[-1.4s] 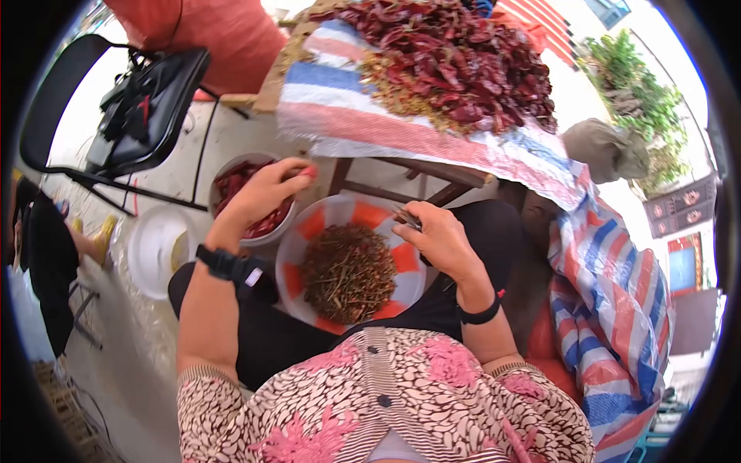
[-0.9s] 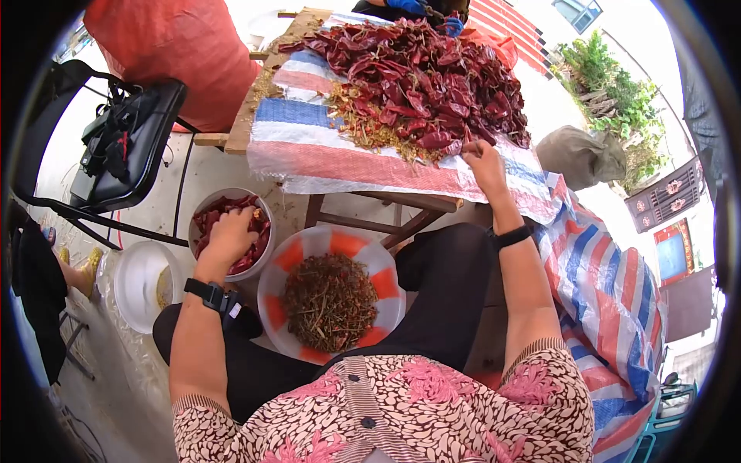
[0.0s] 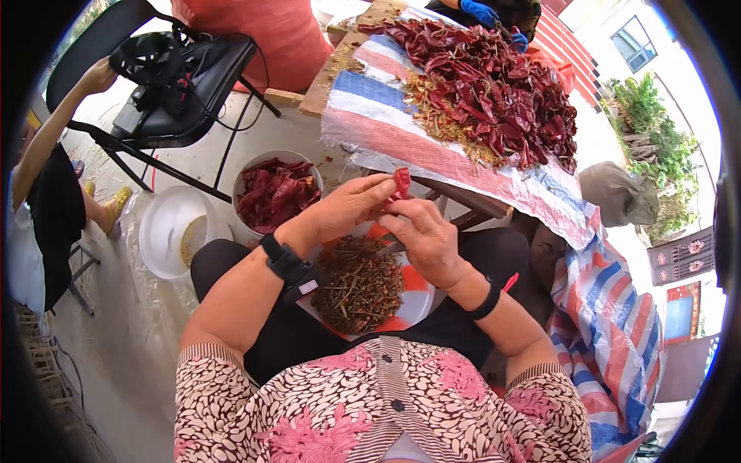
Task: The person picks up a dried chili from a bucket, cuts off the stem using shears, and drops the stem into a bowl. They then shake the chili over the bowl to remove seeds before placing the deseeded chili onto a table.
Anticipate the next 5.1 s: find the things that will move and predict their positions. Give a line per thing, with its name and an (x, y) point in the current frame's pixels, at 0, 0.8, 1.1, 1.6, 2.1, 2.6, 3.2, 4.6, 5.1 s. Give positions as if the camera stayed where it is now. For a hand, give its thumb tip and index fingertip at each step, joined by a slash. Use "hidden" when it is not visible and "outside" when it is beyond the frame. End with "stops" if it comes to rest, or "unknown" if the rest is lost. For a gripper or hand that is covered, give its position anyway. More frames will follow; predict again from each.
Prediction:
small metal shears with blue handles: (395, 245) (412, 217) (422, 222) (434, 224) (413, 232) (406, 257) (477, 198) (432, 205) (399, 228)
dried red chili: (399, 185) (368, 206) (378, 208) (386, 226) (383, 241) (297, 171) hidden hidden hidden
left hand: (391, 184)/(408, 186) (382, 221)/(389, 207) (388, 221)/(396, 216) (396, 229)/(399, 235) (386, 249)/(391, 252) (295, 177)/(294, 175) (308, 203)/(304, 195) (384, 216)/(398, 216) (386, 222)/(387, 215)
right hand: (400, 234)/(388, 220) (387, 212)/(387, 199) (393, 219)/(394, 211) (408, 222)/(405, 222) (409, 231)/(402, 236) (391, 259)/(388, 253) (474, 201)/(473, 193) (407, 204)/(404, 193) (388, 220)/(392, 210)

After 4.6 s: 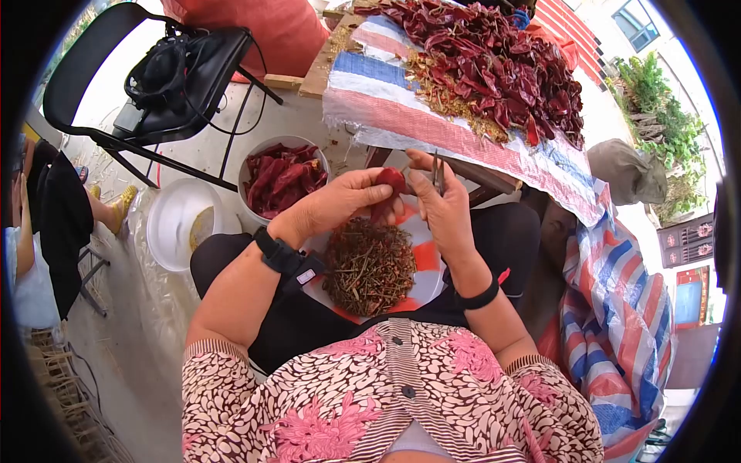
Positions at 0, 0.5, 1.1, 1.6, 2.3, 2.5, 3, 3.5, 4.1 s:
small metal shears with blue handles: (439, 177) (406, 202) (435, 193) (425, 218) (541, 144) (528, 146) (478, 154) (450, 162) hidden
dried red chili: (389, 185) (382, 187) (390, 206) (347, 185) hidden hidden hidden hidden hidden
dried red chili: (533, 131) (533, 131) (533, 131) (533, 131) (535, 129) (532, 130) (455, 144) (316, 162) hidden
left hand: (389, 190)/(405, 191) (392, 197)/(393, 190) (399, 216)/(400, 221) (355, 196)/(359, 188) (328, 197)/(331, 176) (335, 200)/(338, 183) (386, 176)/(388, 169) (317, 169)/(315, 159) (335, 173)/(336, 151)
right hand: (413, 177)/(410, 167) (395, 195)/(398, 183) (415, 192)/(410, 199) (401, 216)/(403, 220) (533, 144)/(539, 140) (535, 134)/(541, 135) (464, 155)/(464, 161) (431, 171)/(428, 167) (548, 134)/(551, 129)

